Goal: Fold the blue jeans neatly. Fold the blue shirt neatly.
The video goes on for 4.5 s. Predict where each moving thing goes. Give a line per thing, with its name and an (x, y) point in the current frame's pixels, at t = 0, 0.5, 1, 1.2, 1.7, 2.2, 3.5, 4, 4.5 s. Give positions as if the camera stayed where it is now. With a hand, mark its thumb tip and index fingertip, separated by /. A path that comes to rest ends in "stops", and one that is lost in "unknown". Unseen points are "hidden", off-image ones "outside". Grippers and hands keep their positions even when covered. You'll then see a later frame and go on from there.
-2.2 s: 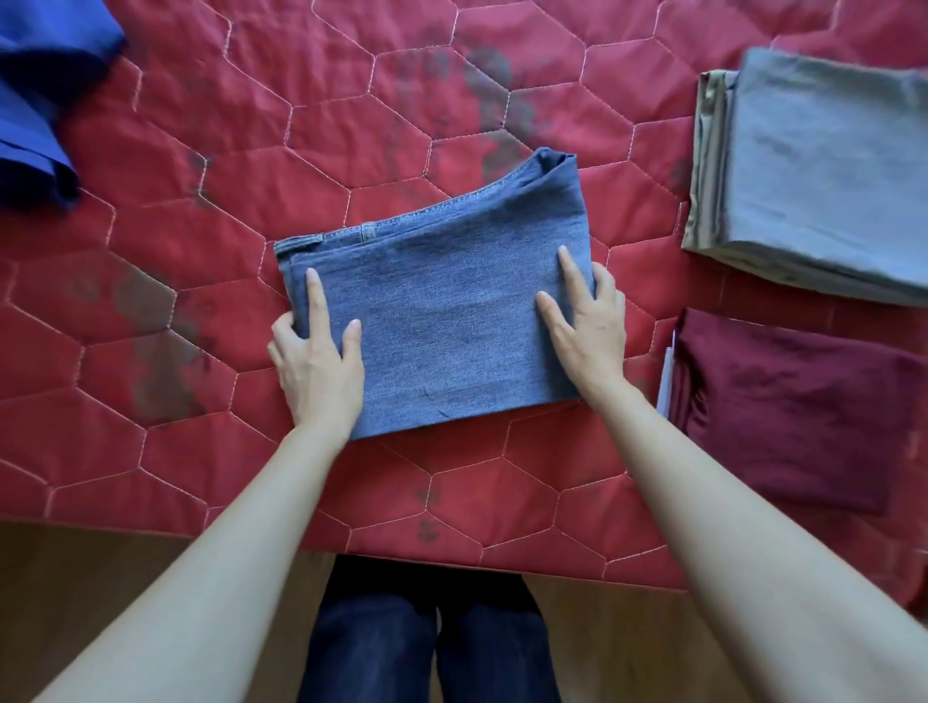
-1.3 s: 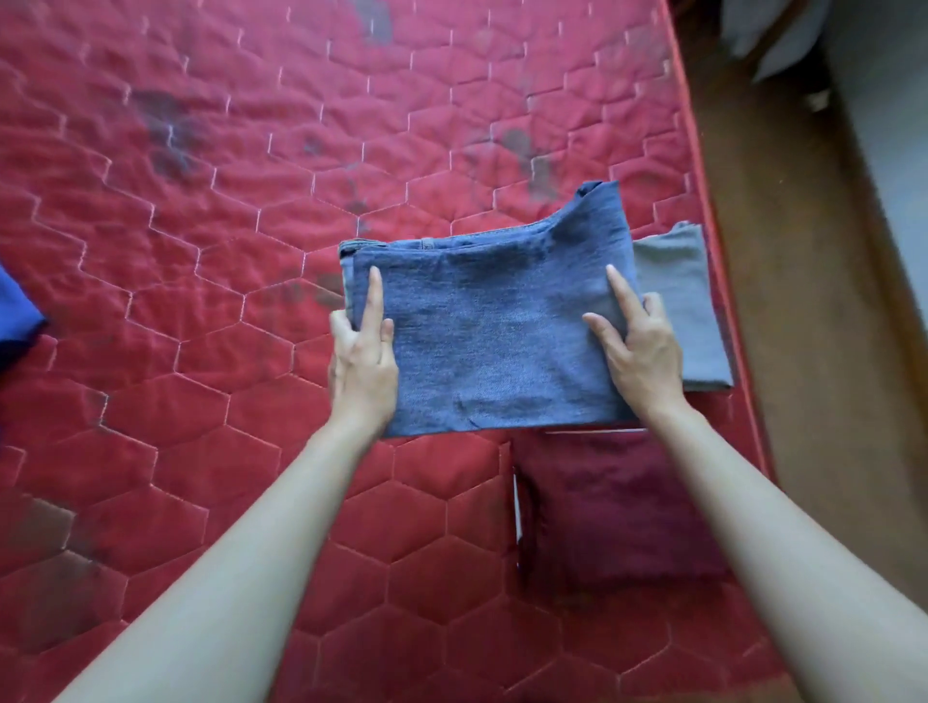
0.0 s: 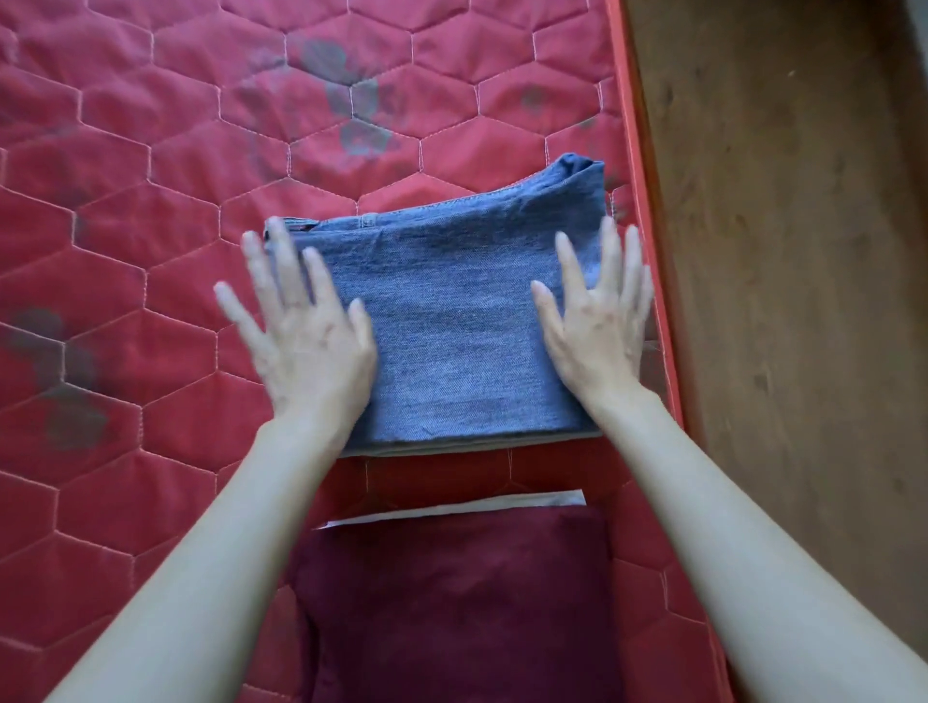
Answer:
blue button-up shirt: outside outside outside outside outside outside (51, 462) (61, 471) (52, 453)
left hand: (350, 303)/(315, 245) (380, 324)/(344, 264) (383, 315)/(348, 256) (305, 339)/(310, 318) outside outside outside outside outside
right hand: (542, 279)/(567, 234) (522, 301)/(545, 249) (520, 292)/(542, 243) (462, 300)/(467, 282) (62, 551)/(77, 505) outside (129, 689)/(84, 675) outside outside

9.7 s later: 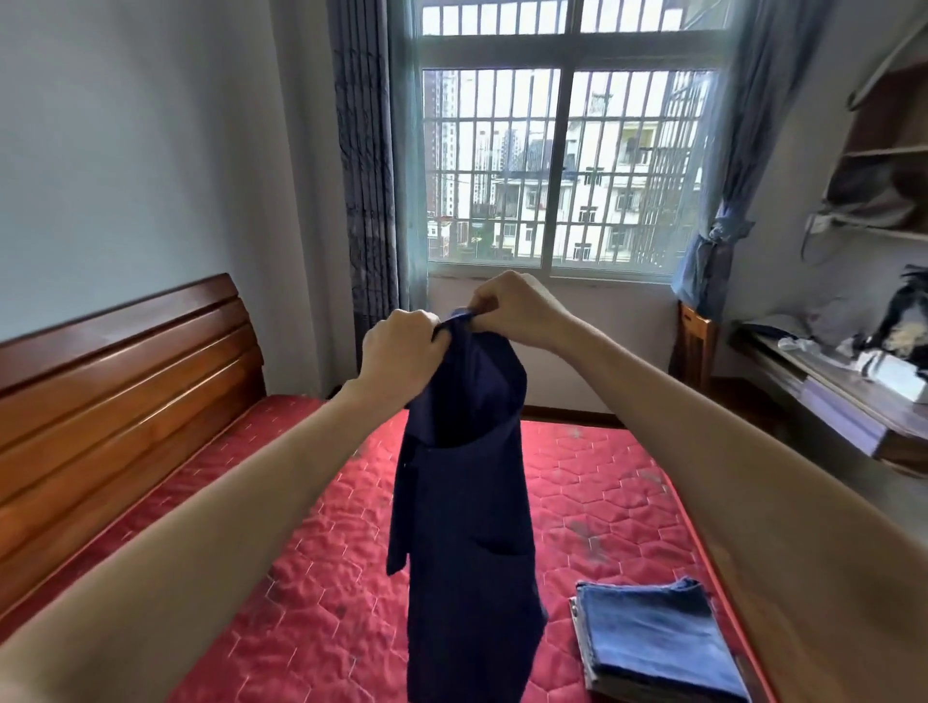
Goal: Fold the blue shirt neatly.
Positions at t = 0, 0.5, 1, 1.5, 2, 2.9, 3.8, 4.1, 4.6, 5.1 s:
blue button-up shirt: (468, 522) (463, 492) (452, 500) (471, 474) (481, 494) (471, 482) (525, 450) (535, 464) (506, 550) (534, 555)
left hand: (443, 322)/(427, 335) (391, 309)/(427, 315) (406, 381)/(406, 360) (392, 311)/(388, 281) (453, 323)/(456, 319) (466, 383)/(451, 355) (497, 427)/(484, 433) (479, 429)/(476, 440) (430, 448)/(432, 435) (413, 451)/(423, 450)
right hand: (467, 326)/(472, 325) (556, 336)/(541, 339) (535, 369)/(532, 366) (533, 310)/(536, 293) (463, 326)/(465, 323) (460, 332)/(494, 315) (508, 327)/(536, 315) (543, 335)/(573, 326) (533, 348)/(559, 345) (527, 363)/(554, 355)

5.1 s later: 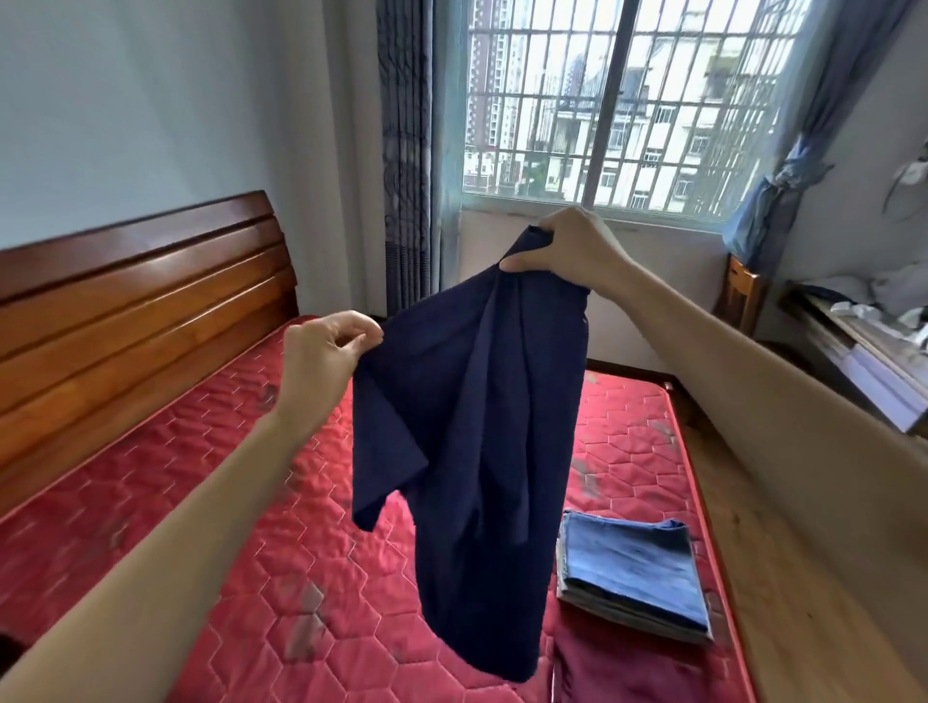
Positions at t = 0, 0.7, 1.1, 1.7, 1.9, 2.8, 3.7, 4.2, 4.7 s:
blue button-up shirt: (481, 442) (490, 400) (488, 428) (447, 450) (441, 447) (415, 564) (403, 537) (406, 558) (410, 566)
left hand: (377, 336)/(385, 335) (479, 375)/(450, 368) (455, 377)/(445, 390) (387, 369)/(385, 365) (383, 351)/(380, 348) (365, 487)/(368, 483) (339, 498)/(331, 491) (371, 603)/(361, 589) (394, 672)/(372, 674)
right hand: (498, 264)/(532, 262) (466, 250)/(511, 243) (467, 259)/(508, 252) (508, 275)/(510, 260) (517, 259)/(521, 242) (421, 434)/(432, 428) (406, 486)/(410, 470) (445, 579)/(449, 557) (482, 652)/(499, 632)

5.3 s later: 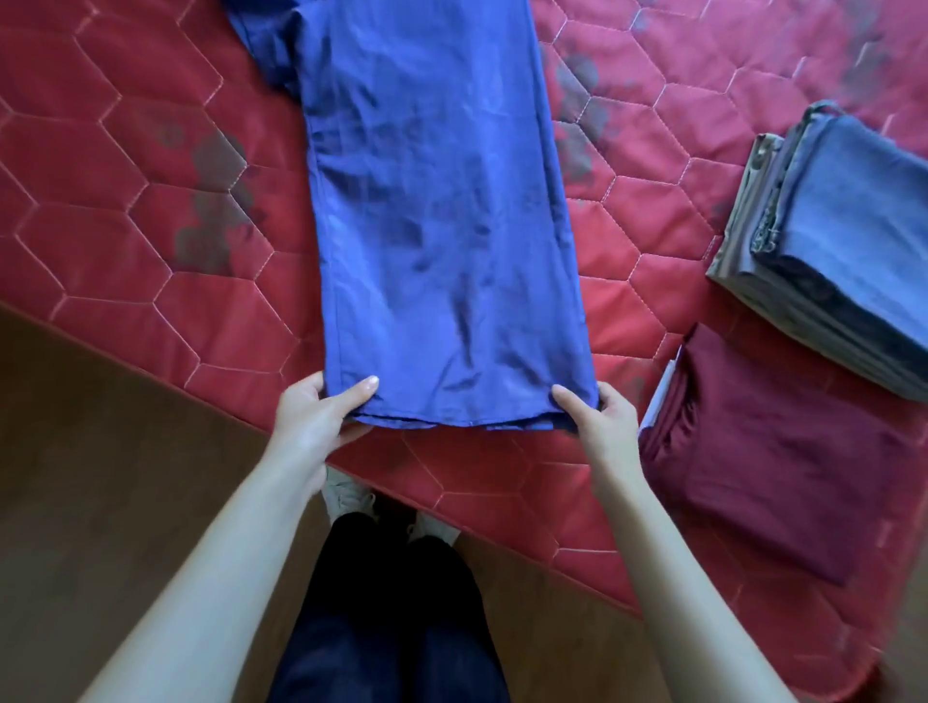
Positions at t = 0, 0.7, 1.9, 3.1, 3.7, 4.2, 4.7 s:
blue button-up shirt: (435, 181) (442, 183) (442, 183) (442, 183) (442, 124) (443, 130) (433, 99)
left hand: (373, 387)/(367, 379) (418, 370)/(408, 325) (405, 34)/outside outside outside (344, 7)/outside outside
right hand: (553, 393)/(560, 398) (517, 354)/(531, 316) (431, 37)/outside outside (266, 17)/(267, 12) (364, 4)/outside (351, 72)/(363, 40)

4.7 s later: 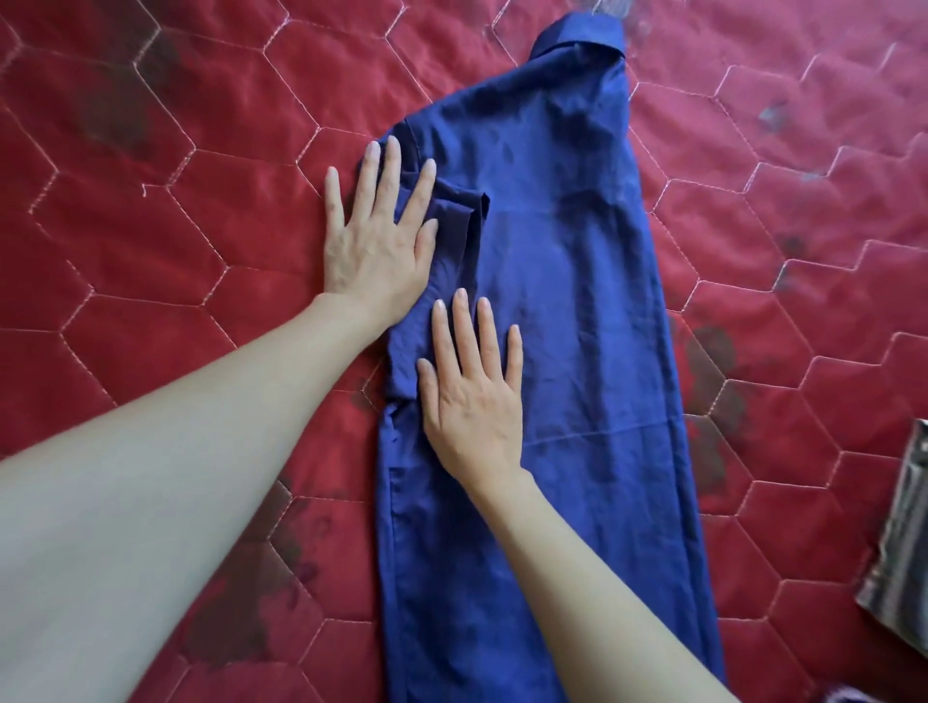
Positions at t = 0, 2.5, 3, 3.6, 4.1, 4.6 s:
blue button-up shirt: (536, 399) hidden (608, 648) (576, 347) (566, 441) (580, 466)

